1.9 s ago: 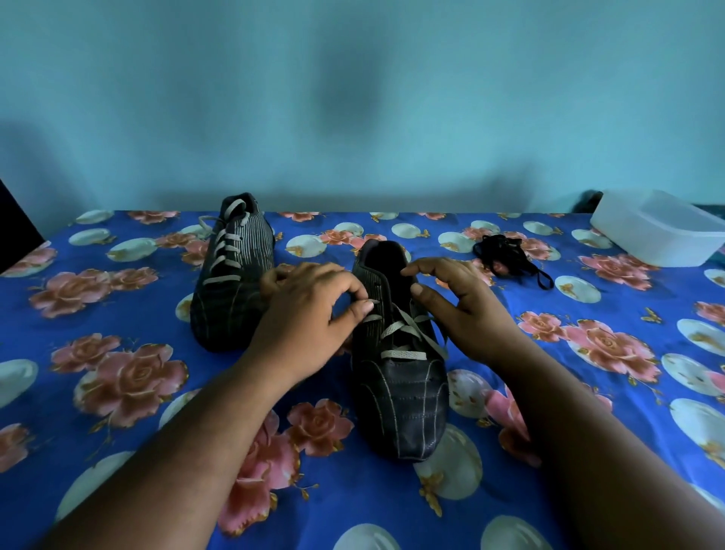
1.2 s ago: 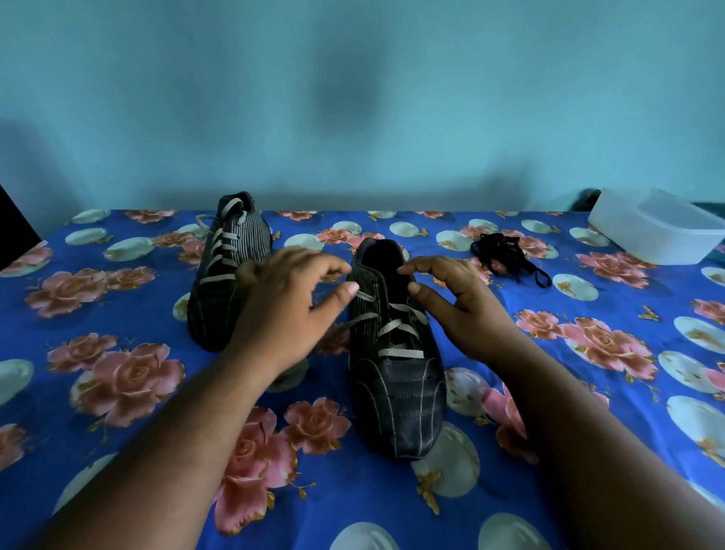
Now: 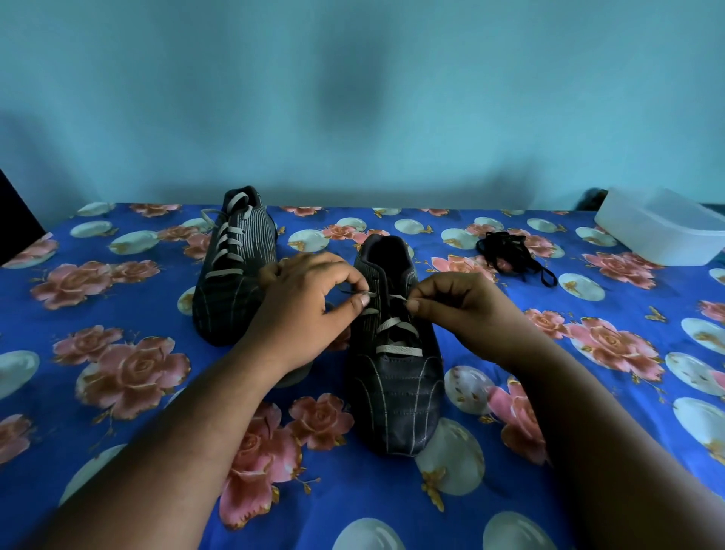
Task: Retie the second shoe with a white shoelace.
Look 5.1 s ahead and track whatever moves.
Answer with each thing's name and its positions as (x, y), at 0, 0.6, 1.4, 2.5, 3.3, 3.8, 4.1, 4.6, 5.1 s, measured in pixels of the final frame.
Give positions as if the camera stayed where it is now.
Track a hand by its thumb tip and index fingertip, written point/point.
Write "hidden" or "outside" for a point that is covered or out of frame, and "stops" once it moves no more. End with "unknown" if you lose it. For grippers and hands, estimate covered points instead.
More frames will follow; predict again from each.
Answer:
white shoelace: (394, 323) (395, 324) (393, 324) (393, 324) (396, 322) (396, 323) (397, 324) (395, 325) (401, 310)
left hand: (369, 292)/(363, 284) (375, 293)/(363, 293) (373, 293)/(367, 297) (372, 285)/(367, 298) (350, 282)/(331, 290) (348, 287)/(342, 276) (366, 313)/(339, 315) (388, 304)/(394, 293) (383, 312)/(395, 309)
right hand: (409, 309)/(410, 313) (401, 295)/(399, 295) (391, 299)/(389, 294) (385, 297)/(386, 297) (410, 289)/(401, 285) (407, 289)/(397, 272) (405, 292)/(394, 279) (380, 312)/(378, 305) (425, 262)/(414, 272)

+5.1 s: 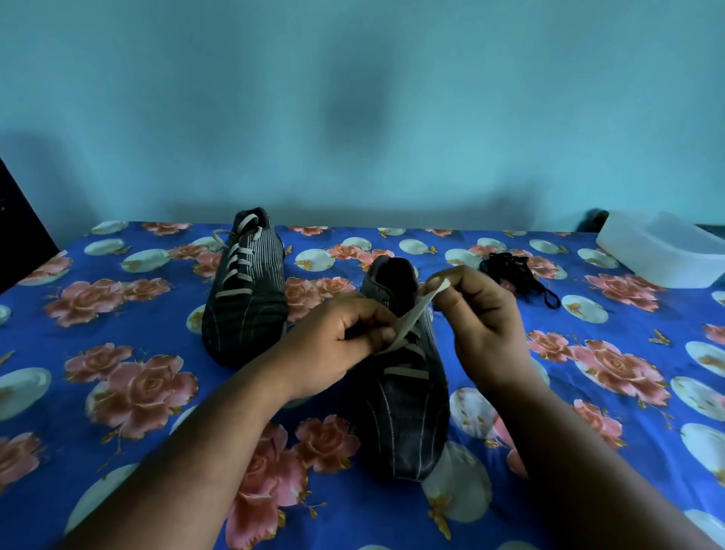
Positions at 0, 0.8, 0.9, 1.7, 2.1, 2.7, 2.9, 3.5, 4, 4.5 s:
left hand: (390, 334)/(402, 330) (380, 312)/(393, 315) (377, 313)/(393, 314) (392, 335)/(396, 322) (401, 314)/(405, 320) (405, 304)/(403, 284) (415, 313)/(411, 320) (391, 294)/(382, 273) (350, 279)/(350, 292) (399, 310)/(392, 319)
right hand: (432, 285)/(421, 295) (518, 295)/(524, 279) (506, 276)/(515, 255) (423, 292)/(441, 323) (417, 302)/(417, 331) (434, 289)/(439, 316) (418, 301)/(425, 324) (428, 292)/(436, 319) (447, 278)/(440, 298) (419, 309)/(422, 322)

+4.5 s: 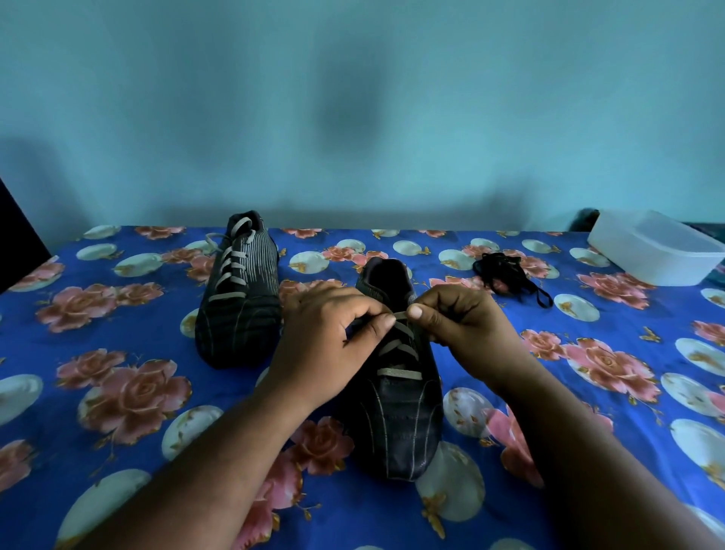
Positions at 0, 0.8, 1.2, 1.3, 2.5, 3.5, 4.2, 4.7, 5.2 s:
black leather shoe with white stitching: (397, 375) (396, 377) (385, 383) stops
white shoelace: (400, 336) (402, 341) (393, 350) (392, 351) (393, 355) (394, 348) stops
left hand: (391, 312)/(384, 321) (390, 317)/(389, 321) (393, 312)/(389, 314) (389, 312)/(385, 313) (378, 334)/(384, 327) (391, 326)/(389, 315) (389, 362)/(364, 279) (388, 365)/(363, 281) (385, 365)/(356, 284)
right hand: (411, 310)/(414, 324) (415, 313)/(410, 288) (402, 325)/(397, 294) (399, 326)/(392, 293) (415, 311)/(403, 295) (428, 305)/(428, 308) (407, 330)/(410, 330) (473, 279)/(470, 293) (422, 313)/(419, 310)

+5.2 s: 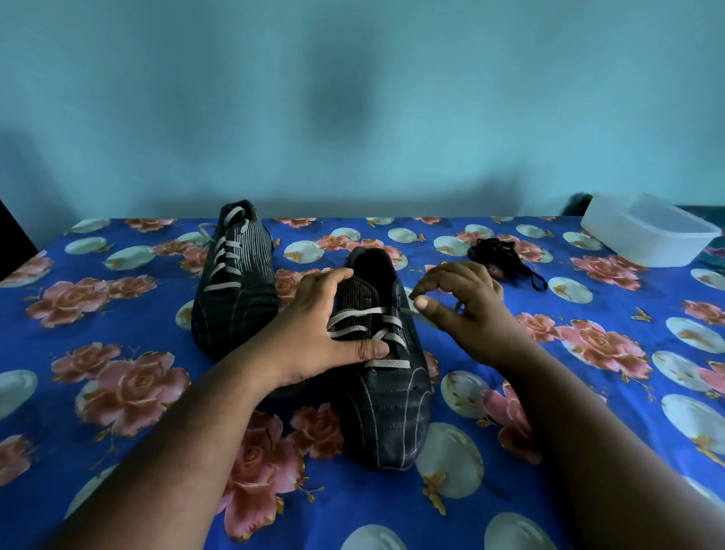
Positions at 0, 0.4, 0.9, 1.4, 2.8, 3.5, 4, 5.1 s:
black leather shoe with white stitching: (384, 366) (383, 366) (383, 366) (383, 366) (383, 366) (384, 366) (384, 366) (386, 384)
white shoelace: (390, 329) (385, 331) (385, 329) (385, 330) (383, 329) (384, 330) (384, 330) (387, 344)
left hand: (384, 350)/(353, 271) (352, 279)/(341, 311) (355, 301)/(339, 329) (359, 311)/(349, 318) (340, 288)/(350, 255) (346, 299)/(368, 270) (350, 300)/(371, 275) (366, 313)/(377, 288)
right hand: (419, 298)/(416, 295) (412, 310)/(415, 314) (466, 272)/(464, 284) (408, 312)/(412, 311) (451, 281)/(456, 293) (464, 306)/(465, 302) (460, 301)/(449, 299) (393, 307)/(392, 310)

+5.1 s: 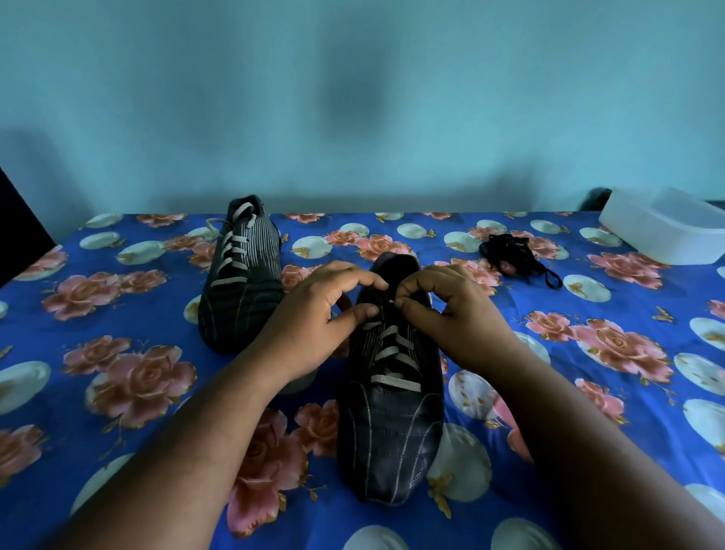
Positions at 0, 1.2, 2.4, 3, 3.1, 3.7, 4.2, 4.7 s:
left hand: (372, 310)/(383, 285) (314, 257)/(321, 261) (344, 281)/(335, 282) (378, 293)/(368, 302) (377, 296)/(367, 302) (339, 283)/(328, 286) (363, 291)/(354, 292) (362, 280)/(354, 279)
right hand: (400, 303)/(399, 307) (430, 279)/(407, 297) (418, 291)/(405, 300) (402, 305)/(401, 299) (406, 301)/(400, 299) (402, 305)/(397, 304) (409, 303)/(400, 299) (418, 299)/(410, 281)

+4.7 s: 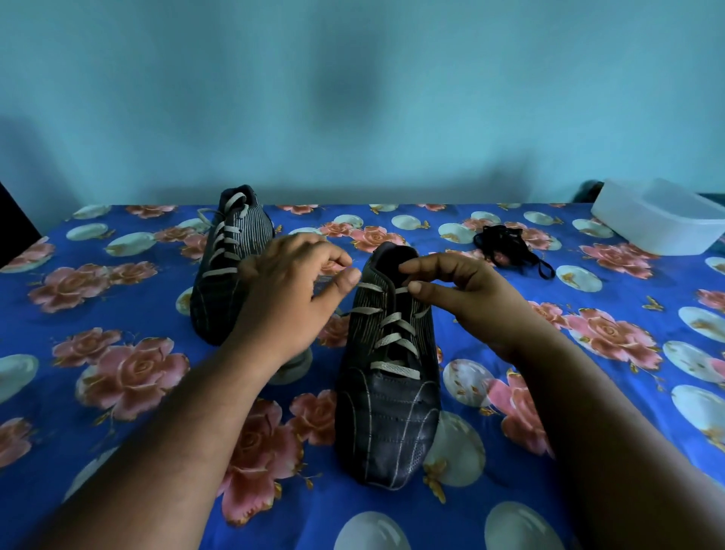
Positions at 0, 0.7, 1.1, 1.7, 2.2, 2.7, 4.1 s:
white shoelace: (395, 328) (390, 329) (391, 330) (390, 328) (397, 327) (400, 328) (408, 306)
left hand: (355, 269)/(347, 269) (327, 261)/(326, 267) (371, 284)/(362, 284) (348, 288)/(344, 294) (291, 284)/(302, 278) (375, 317)/(358, 307) (400, 301)/(392, 299)
right hand: (412, 289)/(403, 271) (410, 295)/(401, 283) (401, 304)/(393, 292) (404, 297)/(404, 298) (410, 289)/(403, 296) (409, 281)/(409, 282) (530, 217)/(525, 231)

